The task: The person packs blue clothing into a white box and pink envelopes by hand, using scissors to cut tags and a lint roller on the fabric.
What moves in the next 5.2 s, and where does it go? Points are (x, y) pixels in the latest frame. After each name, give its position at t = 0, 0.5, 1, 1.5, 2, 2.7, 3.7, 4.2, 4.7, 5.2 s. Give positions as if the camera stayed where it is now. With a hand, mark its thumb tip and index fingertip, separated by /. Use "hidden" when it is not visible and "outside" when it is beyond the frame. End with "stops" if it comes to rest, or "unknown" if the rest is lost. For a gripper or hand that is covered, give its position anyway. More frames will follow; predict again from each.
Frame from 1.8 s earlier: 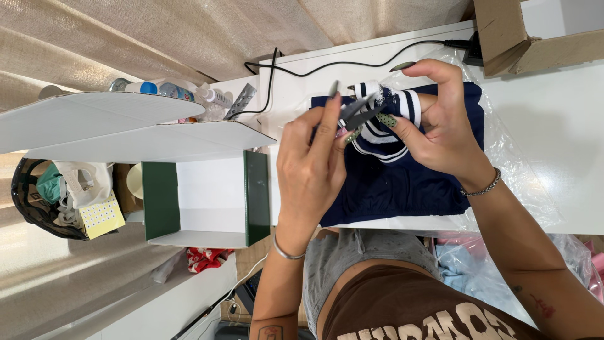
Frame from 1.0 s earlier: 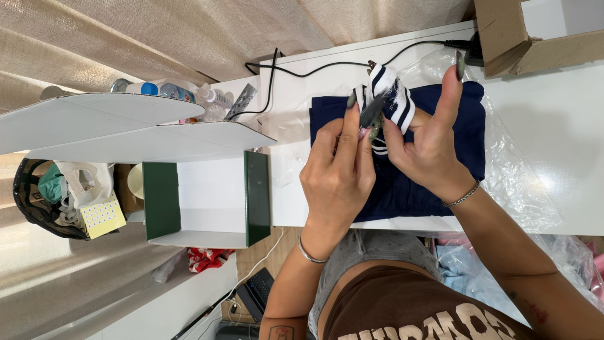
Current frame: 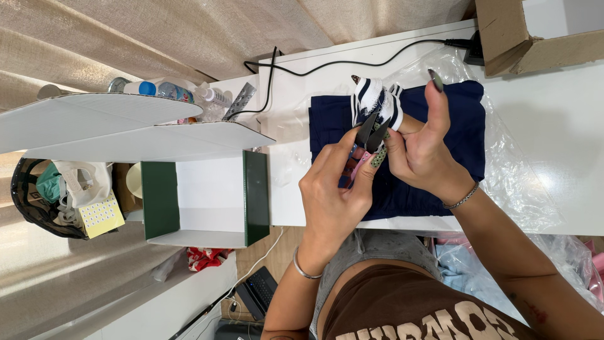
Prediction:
pink and blue thread snips: (363, 147) (355, 146) (358, 146) (354, 143) (359, 142) (333, 145) (282, 177) stops
navy dress with white trim: hidden hidden hidden hidden hidden (380, 174) (386, 183) (393, 196) (406, 156) (403, 186)
left hand: (372, 154)/(360, 126) (360, 151)/(351, 126) (361, 151)/(351, 125) (359, 149)/(353, 126) (361, 149)/(354, 121) (348, 151)/(334, 122) (318, 167)/(298, 144) (363, 106)/(350, 107) (386, 190)/(362, 162) (381, 200)/(367, 167)
right hand: (386, 130)/(434, 89) (381, 130)/(387, 103) (381, 126)/(402, 94) (383, 124)/(406, 98) (385, 122)/(435, 80) (400, 116)/(445, 42) (395, 118)/(415, 49) (416, 119)/(444, 50) (421, 129)/(412, 102) (467, 134)/(497, 100)

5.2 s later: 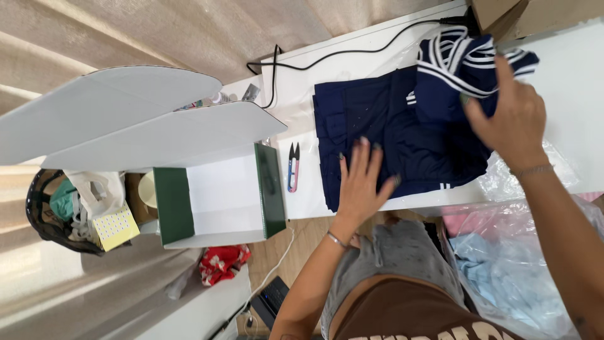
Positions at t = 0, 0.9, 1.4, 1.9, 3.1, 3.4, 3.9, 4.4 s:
navy dress with white trim: (425, 123) (383, 235) stops
navy shorts: (382, 137) (388, 164) (435, 97) (428, 39) (202, 187) (232, 190) (246, 190) (229, 186)
left hand: (394, 179)/(377, 148) (341, 167)/(362, 161) (312, 58)/(308, 49) outside/(307, 9) (127, 211)/(128, 197) (185, 208)/(178, 200) (243, 200)/(227, 176) (286, 187)/(286, 168)
right hand: (471, 100)/(497, 63) (458, 162)/(444, 150) unknown

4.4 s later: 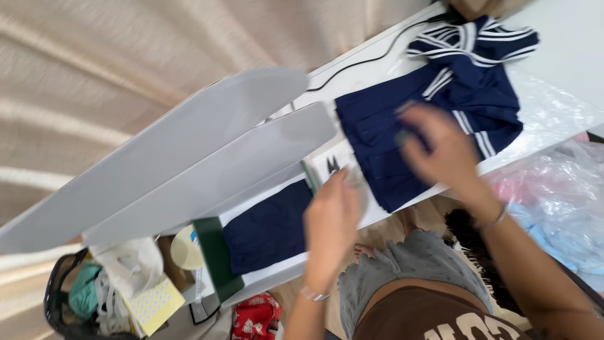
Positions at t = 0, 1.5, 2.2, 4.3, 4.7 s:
navy dress with white trim: (448, 104) (460, 112) (459, 104) (496, 106) (469, 113)
left hand: (351, 187)/(342, 171) (412, 125)/(388, 104) (556, 42)/(558, 34) outside (445, 116)/(436, 88)
right hand: (397, 142)/(403, 112) outside outside outside (537, 31)/(549, 24)

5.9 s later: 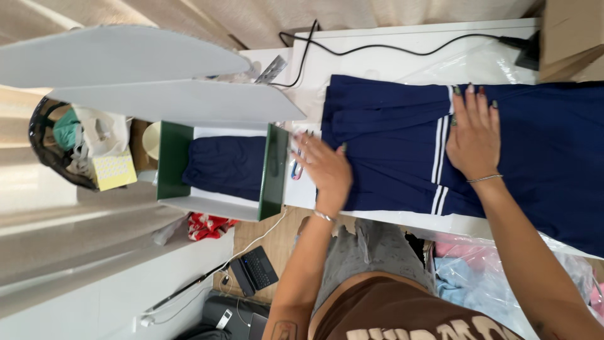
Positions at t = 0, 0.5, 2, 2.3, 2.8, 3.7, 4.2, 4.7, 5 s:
navy dress with white trim: (508, 151) (508, 151) (508, 151) (508, 151) (508, 151) (492, 160) (496, 163) (508, 157) (508, 157)
left hand: (367, 139)/(336, 122) (401, 121)/(365, 96) (387, 179)/(366, 153) (377, 185)/(356, 154) (383, 161)/(364, 133) (400, 105)/(413, 77) (351, 102)/(366, 81) (363, 119)/(364, 91) (403, 125)/(406, 94)
right hand: (457, 124)/(460, 92) (456, 123)/(458, 91) (428, 157)/(438, 128) (407, 177)/(418, 149) (407, 177)/(417, 151) (477, 96)/(466, 79) (574, 120)/(566, 104) (535, 134)/(544, 102) (467, 137)/(481, 105)

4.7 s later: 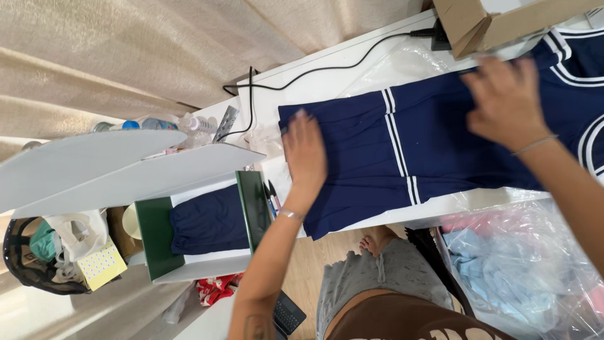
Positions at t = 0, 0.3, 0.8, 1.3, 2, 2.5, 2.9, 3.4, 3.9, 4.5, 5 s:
crumpled clear plastic bag: (528, 250) (528, 250) (528, 250) (528, 250) (528, 250) (528, 250) (528, 250) (533, 248) (498, 208) (507, 226) (458, 192)
light blue garment: (500, 266) (500, 266) (500, 266) (500, 266) (500, 266) (500, 266) (500, 266) (500, 266) (499, 275) (535, 278) (466, 234)
small white garment: hidden hidden hidden hidden hidden hidden hidden hidden hidden (562, 313) (508, 294)
clear chair with black seat: hidden hidden hidden hidden hidden (531, 272) (541, 317) (519, 294) (512, 293) stops
left hand: (320, 141)/(312, 116) (357, 135)/(348, 107) (376, 194)/(372, 166) (360, 204)/(343, 179) (360, 118)/(353, 123) (366, 155)/(365, 146) (477, 273)/(493, 260) (515, 263)/(562, 217) (480, 211)/(477, 207) (492, 258)/(487, 234) (443, 216)/(442, 203)
right hand: (469, 106)/(463, 78) (416, 127)/(415, 95) (399, 209)/(398, 178) (417, 182)/(416, 166) (425, 150)/(431, 155) (373, 124)/(382, 81) (488, 307)/(516, 297) (570, 299)/(603, 306) (541, 276)/(525, 273) (514, 270)/(514, 251) (520, 273)/(548, 282)

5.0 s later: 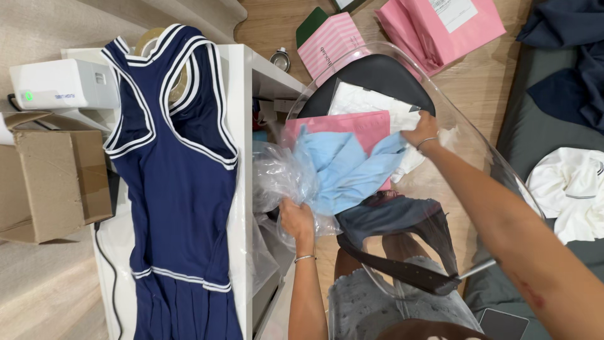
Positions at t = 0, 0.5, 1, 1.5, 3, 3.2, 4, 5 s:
crumpled clear plastic bag: (283, 184) (285, 181) (285, 171) (297, 179) (334, 179) (334, 179) hidden hidden
light blue garment: (344, 168) (359, 168) (363, 143) (363, 143) (363, 143) (363, 143) (363, 143) hidden
small white garment: (413, 156) (408, 129) (488, 57) (404, 160) (404, 160) (404, 160) hidden hidden
clear chair with black seat: (396, 165) (396, 165) (396, 165) (396, 165) (396, 165) (390, 174) outside hidden
left hand: (303, 204)/(291, 199) (300, 202)/(290, 195) (292, 201)/(284, 188) (305, 211)/(305, 202) (354, 313)/(340, 301) (386, 336)/(362, 326) outside unknown
right hand: (400, 130)/(418, 107) (414, 123)/(417, 113) (476, 36)/(454, 40) (380, 109)/(391, 105) unknown

